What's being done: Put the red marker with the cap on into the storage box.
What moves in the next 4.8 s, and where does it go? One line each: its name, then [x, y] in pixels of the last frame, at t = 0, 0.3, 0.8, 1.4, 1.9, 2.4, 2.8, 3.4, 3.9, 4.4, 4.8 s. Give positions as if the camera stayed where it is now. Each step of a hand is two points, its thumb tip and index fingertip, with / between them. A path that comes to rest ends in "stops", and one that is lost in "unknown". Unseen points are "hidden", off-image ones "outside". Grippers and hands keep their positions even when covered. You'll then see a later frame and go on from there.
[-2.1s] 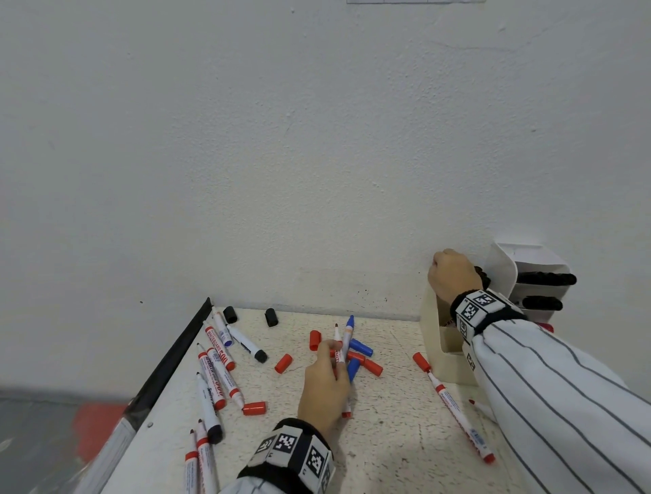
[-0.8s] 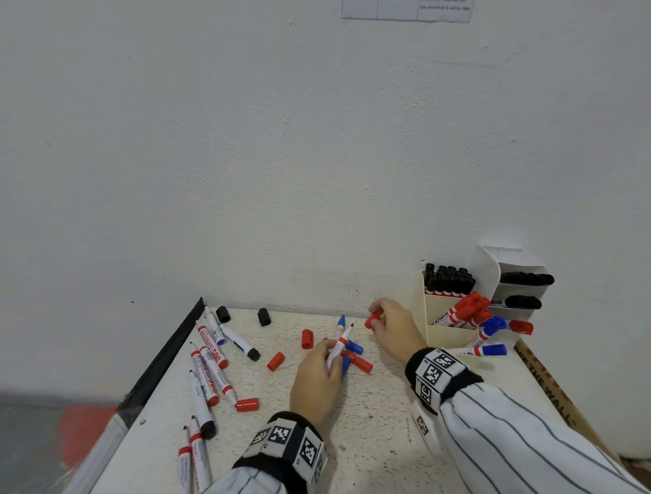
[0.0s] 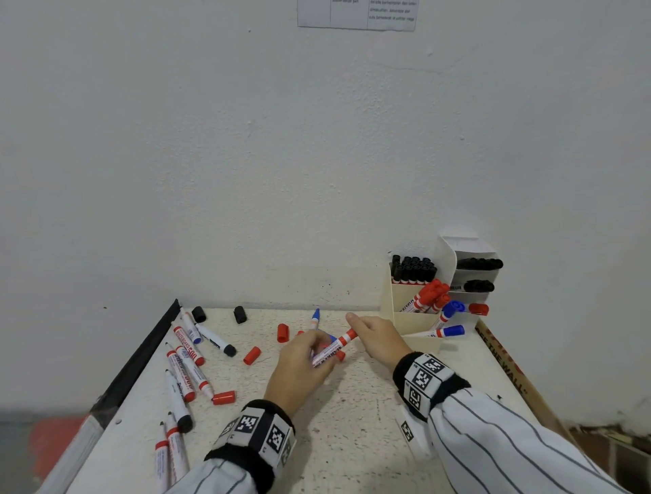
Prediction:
red whiteboard marker: [333, 349] [357, 343] [408, 343] [426, 291] hidden hidden hidden hidden hidden hidden hidden
red marker cap: [352, 334] [371, 334] [420, 328] [450, 271] hidden hidden hidden hidden hidden hidden hidden
red whiteboard marker: [415, 393] [415, 393] [415, 393] [383, 399] [343, 359] [277, 372] [294, 391] [298, 378] [293, 383] [233, 399] [322, 308]
red marker cap: [340, 355] [340, 355] [340, 355] [340, 355] [340, 355] [339, 364] [329, 364] [313, 369] [298, 372] [260, 357] [339, 276]
red whiteboard marker: [163, 460] [163, 460] [163, 460] [163, 460] [163, 460] [163, 460] [163, 460] [163, 460] [163, 460] [163, 460] [186, 493]
left hand: [339, 352]/[337, 344] [352, 343]/[354, 357] [411, 338]/[421, 350] [414, 408]/[407, 403] [345, 385]/[342, 362] [275, 376]/[276, 372] [287, 404]/[291, 391] [296, 387]/[293, 379] [288, 381]/[287, 416] [180, 394]/[188, 398] [189, 459]/[174, 476]
right hand: [346, 312]/[359, 336] [366, 313]/[377, 336] [405, 305]/[418, 325] [442, 270]/[437, 263] [412, 290]/[408, 285] [340, 371]/[336, 370] [326, 371]/[319, 367] [306, 342]/[323, 376] [294, 346]/[307, 381] [249, 343]/[262, 365] [333, 269]/[332, 273]

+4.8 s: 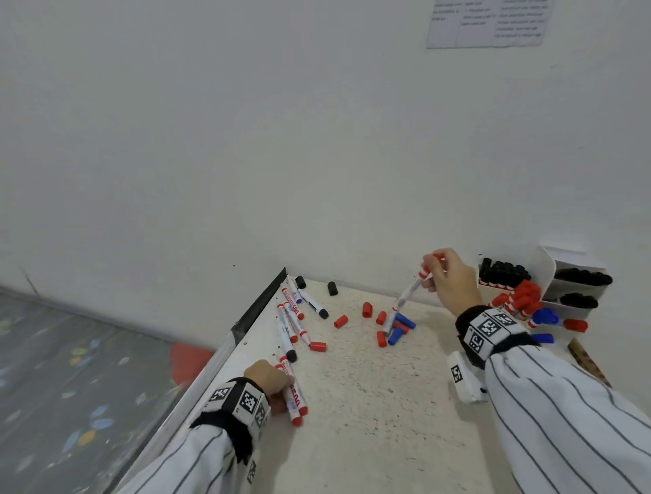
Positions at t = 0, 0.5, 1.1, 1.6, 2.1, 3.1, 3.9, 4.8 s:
red whiteboard marker: [409, 291] [518, 284] hidden hidden hidden hidden hidden hidden
red marker cap: [430, 265] [533, 264] hidden hidden hidden hidden hidden hidden
red whiteboard marker: [290, 402] [330, 371] [330, 360] [324, 373] [328, 372] [352, 352] [372, 339] [500, 293]
red marker cap: [381, 338] [381, 338] [381, 338] [380, 349] [379, 360] [373, 339] [383, 322] [525, 275]
red whiteboard marker: [296, 389] [296, 389] [296, 389] [296, 389] [296, 389] [296, 389] [296, 389] [345, 369]
left hand: [293, 380]/[282, 389] [326, 349]/[324, 357] [329, 349]/[329, 350] [327, 359]/[329, 360] [336, 362]/[338, 359] [358, 357]/[357, 346] [377, 326]/[383, 351] [351, 372]/[361, 367]
right hand: [426, 256]/[425, 260] [529, 261]/[524, 265] [482, 293]/[483, 280] [374, 347]/[375, 344] [378, 364]/[373, 350] [370, 319]/[381, 347] [382, 307]/[384, 328] [521, 268]/[522, 263]

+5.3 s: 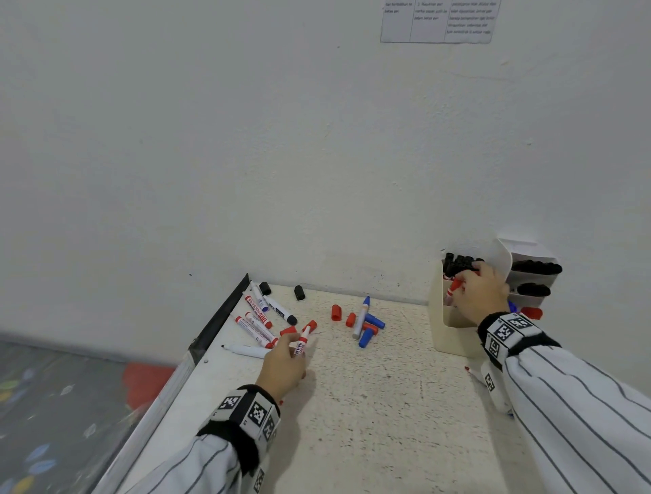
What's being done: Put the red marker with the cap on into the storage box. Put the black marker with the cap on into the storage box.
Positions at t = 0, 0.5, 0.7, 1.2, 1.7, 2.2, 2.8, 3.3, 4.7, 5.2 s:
red whiteboard marker: [301, 345] [253, 363] [252, 363] [291, 359] [307, 353] [322, 346] [406, 294] [464, 279] hidden hidden
red marker cap: [288, 332] [288, 332] [282, 354] [301, 337] [315, 340] [323, 338] [429, 268] [485, 260] hidden hidden
black whiteboard marker: [247, 350] [247, 350] [247, 350] [247, 350] [247, 350] [247, 350] [257, 350] [257, 355] [254, 329] [249, 324]
left hand: [302, 352]/[301, 331] [258, 350]/[259, 347] [257, 356]/[258, 350] [286, 365]/[294, 355] [305, 357]/[306, 348] [317, 342]/[316, 368] [265, 350]/[261, 349] [266, 342]/[262, 347] [258, 336]/[248, 321] [254, 333]/[247, 318]
right hand: [460, 288]/[459, 281] [313, 341]/[299, 320] [300, 359]/[290, 348] [312, 346]/[304, 335] [322, 315]/[334, 342] [329, 313]/[334, 338] [418, 266]/[416, 268] [483, 255]/[479, 258] [370, 285]/[362, 278] [289, 294]/[291, 289]

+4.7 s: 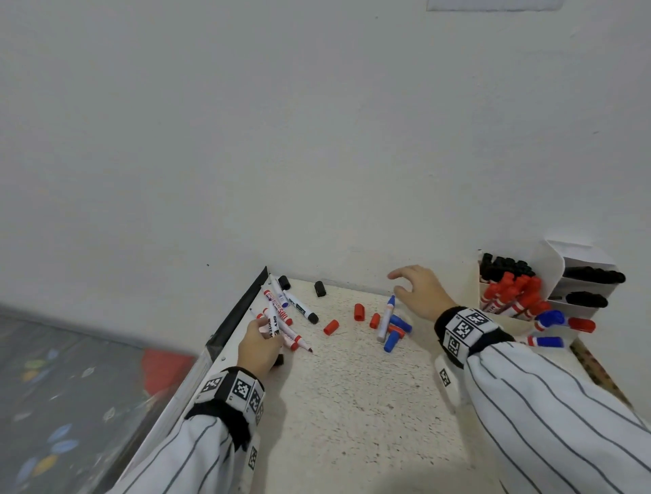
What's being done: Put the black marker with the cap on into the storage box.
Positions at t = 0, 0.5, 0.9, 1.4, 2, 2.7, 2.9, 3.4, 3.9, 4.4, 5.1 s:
black whiteboard marker: [274, 328] [270, 324] [274, 314] [323, 325] [387, 360] [395, 364] [396, 358] [399, 355] [414, 349] [425, 352] [406, 349]
black marker cap: [320, 288] [317, 289] [321, 286] [358, 296] [405, 354] [415, 352] [414, 347] [419, 348] [427, 344] [436, 341] [424, 341]
left hand: [277, 335]/[267, 318] [273, 331]/[265, 315] [267, 320]/[274, 312] [324, 330]/[324, 327] [391, 362]/[395, 351] [398, 373]/[401, 358] [399, 365]/[402, 352] [410, 363]/[406, 342] [423, 341]/[408, 364] [426, 333]/[426, 366] [421, 335]/[415, 361]
right hand: [399, 286]/[390, 277] [310, 291]/[311, 285] [321, 289]/[321, 286] [355, 298]/[348, 287] [403, 350]/[402, 340] [413, 328]/[420, 353] [411, 329]/[414, 338] [416, 325]/[422, 340] [426, 320]/[435, 336] [429, 320]/[441, 336] [423, 315]/[432, 333]

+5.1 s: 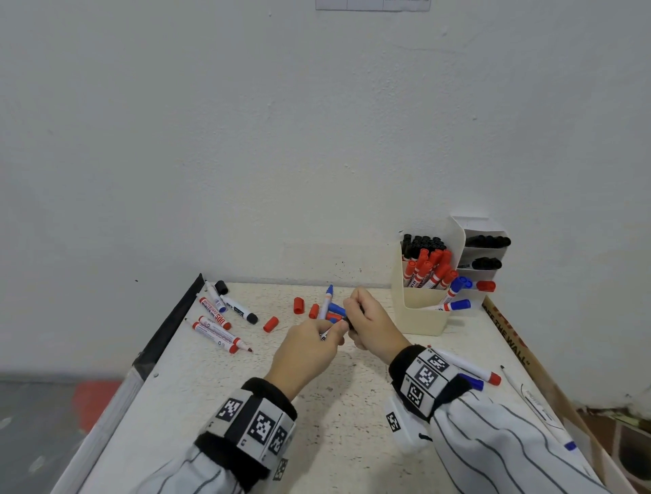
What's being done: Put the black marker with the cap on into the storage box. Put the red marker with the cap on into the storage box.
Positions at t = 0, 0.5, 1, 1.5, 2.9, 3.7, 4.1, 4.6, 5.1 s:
black whiteboard marker: [332, 331] [343, 309] [487, 252] [471, 264] hidden hidden hidden hidden hidden
black marker cap: [349, 321] [363, 282] [518, 235] [488, 261] hidden hidden hidden hidden hidden
red whiteboard marker: [215, 337] [209, 335] [235, 353] [272, 341] [266, 360] [296, 338] [300, 343] [308, 348] [322, 352]
red marker cap: [334, 317] [334, 317] [334, 317] [334, 317] [340, 318] [339, 332] [344, 336] [357, 331] [352, 341]
left hand: [343, 316]/[342, 341] [232, 341]/[223, 332] [249, 355]/[239, 344] [271, 341]/[267, 341] [246, 358]/[231, 350] [278, 341]/[265, 338] [281, 345]/[269, 342] [288, 350]/[277, 345] [300, 346]/[299, 356]
right hand: [345, 297]/[353, 313] [349, 279]/[353, 277] [509, 237]/[512, 224] [484, 264]/[488, 260] [340, 322]/[333, 319] [337, 338]/[331, 330] [344, 341]/[335, 334] [356, 335]/[349, 327] [351, 343]/[345, 338]

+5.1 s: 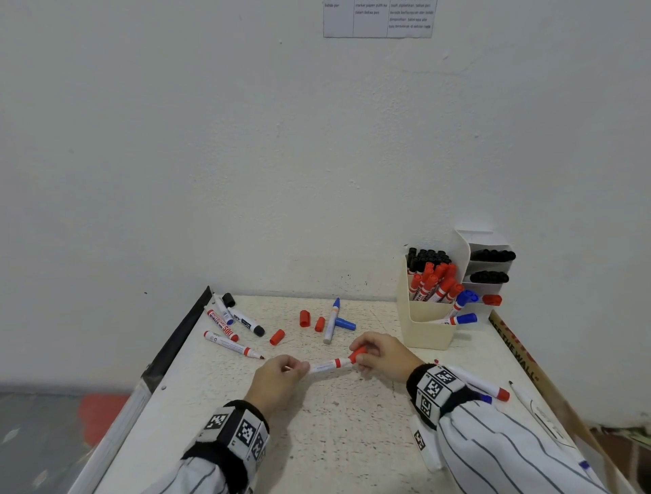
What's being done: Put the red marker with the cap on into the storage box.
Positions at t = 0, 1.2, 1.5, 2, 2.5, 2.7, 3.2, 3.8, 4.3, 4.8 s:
red whiteboard marker: [329, 366] [369, 336] [427, 285] [424, 280] [417, 283] [419, 274] [414, 284] [424, 265] [443, 259] [434, 273]
red marker cap: [358, 354] [386, 322] [457, 259] [438, 258] [425, 265] [430, 249] [421, 266] [444, 241] [456, 236] [440, 253]
blue marker cap: [338, 347] [338, 347] [338, 347] [388, 341] [365, 334] [344, 327] [310, 326] stops
left hand: [307, 359]/[306, 370] [366, 341]/[365, 353] [375, 388]/[375, 369] [384, 348]/[385, 331] [363, 337]/[362, 333] [347, 328]/[345, 324] [311, 326]/[309, 320] stops
right hand: [357, 357]/[351, 352] [379, 308]/[386, 327] [447, 259]/[443, 259] [433, 255]/[430, 252] [412, 266]/[423, 262] [419, 252]/[426, 249] [419, 267]/[419, 263] [448, 238]/[440, 233] [461, 235]/[450, 231] [434, 264]/[438, 249]

